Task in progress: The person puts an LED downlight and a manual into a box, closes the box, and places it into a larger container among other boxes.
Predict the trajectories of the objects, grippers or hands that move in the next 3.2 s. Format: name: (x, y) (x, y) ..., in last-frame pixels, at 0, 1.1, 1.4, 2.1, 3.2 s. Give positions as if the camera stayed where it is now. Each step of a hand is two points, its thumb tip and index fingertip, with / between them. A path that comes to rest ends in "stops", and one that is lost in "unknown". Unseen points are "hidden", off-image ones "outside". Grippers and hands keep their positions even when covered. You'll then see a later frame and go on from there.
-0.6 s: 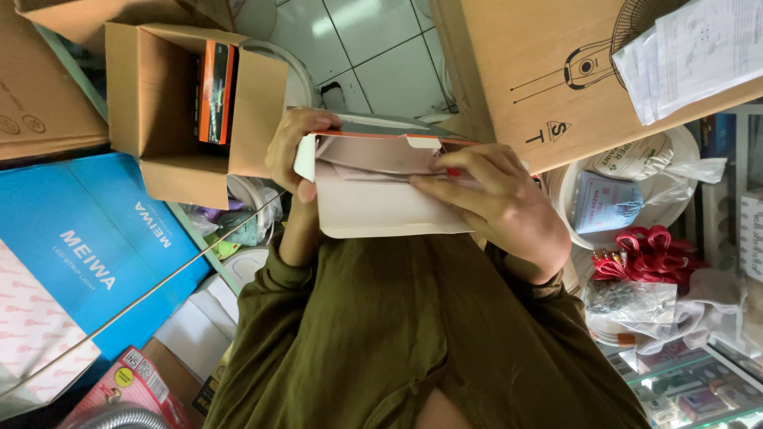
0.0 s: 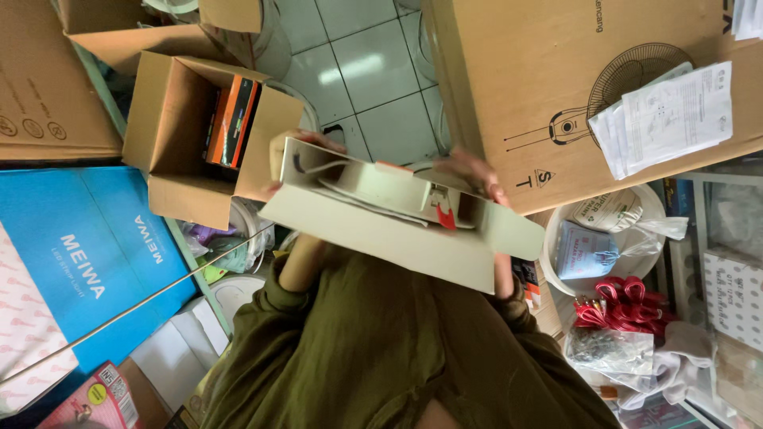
orange and black LED downlight box: (393, 205) (427, 181) (430, 181) (440, 221) (434, 240)
left hand: (297, 188)/(322, 148) (359, 159)/(356, 145) (361, 162)/(350, 132) (359, 252)/(364, 181) (362, 247)/(353, 222)
right hand: (455, 226)/(470, 151) (516, 182)/(529, 154) (494, 195)/(534, 149) (493, 254)/(537, 217) (508, 291)/(523, 252)

